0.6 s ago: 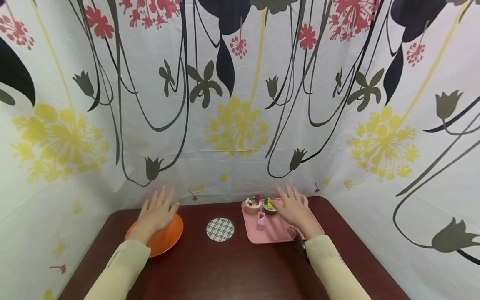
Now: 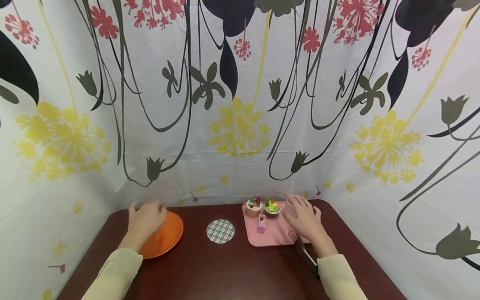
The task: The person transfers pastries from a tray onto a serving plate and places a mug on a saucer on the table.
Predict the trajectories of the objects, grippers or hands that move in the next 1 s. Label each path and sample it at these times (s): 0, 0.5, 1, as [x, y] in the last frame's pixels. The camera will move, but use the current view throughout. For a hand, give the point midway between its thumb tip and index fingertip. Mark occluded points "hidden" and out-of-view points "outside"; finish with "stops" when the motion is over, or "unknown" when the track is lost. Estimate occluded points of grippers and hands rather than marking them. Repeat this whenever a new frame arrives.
left hand: [168, 210] [151, 218] [134, 223]
right hand: [289, 203] [301, 213] [321, 231]

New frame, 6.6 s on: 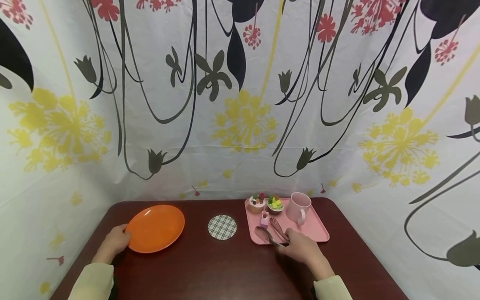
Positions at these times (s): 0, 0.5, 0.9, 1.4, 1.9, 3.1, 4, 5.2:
metal tongs: [283, 242] [280, 238] [277, 235] [276, 233] [276, 231] [276, 231] [277, 228] [251, 219]
pink cake slice: [265, 219] [265, 219] [265, 219] [265, 220] [265, 219] [263, 217] [264, 212] [236, 202]
right hand: [287, 246] [283, 242] [281, 240] [280, 238] [279, 239] [278, 241] [281, 238] [254, 228]

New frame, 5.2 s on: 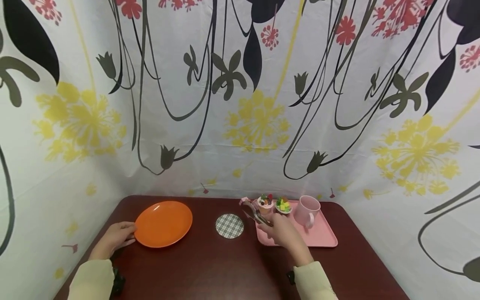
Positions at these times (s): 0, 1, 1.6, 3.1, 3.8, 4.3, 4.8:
metal tongs: [260, 219] [217, 220] [203, 218] [189, 215] [190, 216] [193, 216] [208, 213]
pink cake slice: [245, 202] [201, 204] [189, 203] [176, 207] [177, 209] stops
right hand: [263, 228] [220, 227] [206, 224] [193, 219] [193, 220] [197, 218] [212, 215]

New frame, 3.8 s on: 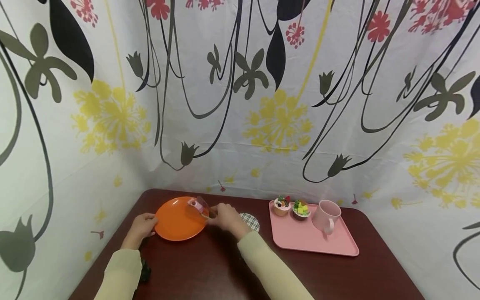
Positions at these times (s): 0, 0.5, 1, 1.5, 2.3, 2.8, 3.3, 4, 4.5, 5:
metal tongs: [207, 212] [210, 213] [225, 211] [238, 214] [261, 220] [278, 225] [291, 231] [299, 234] [298, 232] [297, 229]
right hand: [211, 217] [214, 215] [228, 213] [242, 216] [264, 223] [279, 227] [289, 235] [302, 238] [303, 235] [302, 233]

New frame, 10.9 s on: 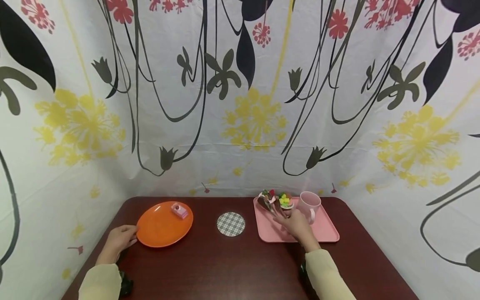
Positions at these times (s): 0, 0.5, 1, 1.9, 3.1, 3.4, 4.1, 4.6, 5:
metal tongs: [276, 211] [277, 210] [273, 211] [262, 209] [240, 209] [235, 208] [221, 206] [209, 208] [197, 212]
cupcake with white cream and strawberry: [269, 199] [268, 198] [263, 197] [251, 195] [225, 195] [219, 193] [206, 193] [193, 195] [180, 199]
right hand: [283, 222] [285, 222] [280, 221] [266, 219] [242, 215] [238, 215] [224, 213] [211, 213] [199, 216]

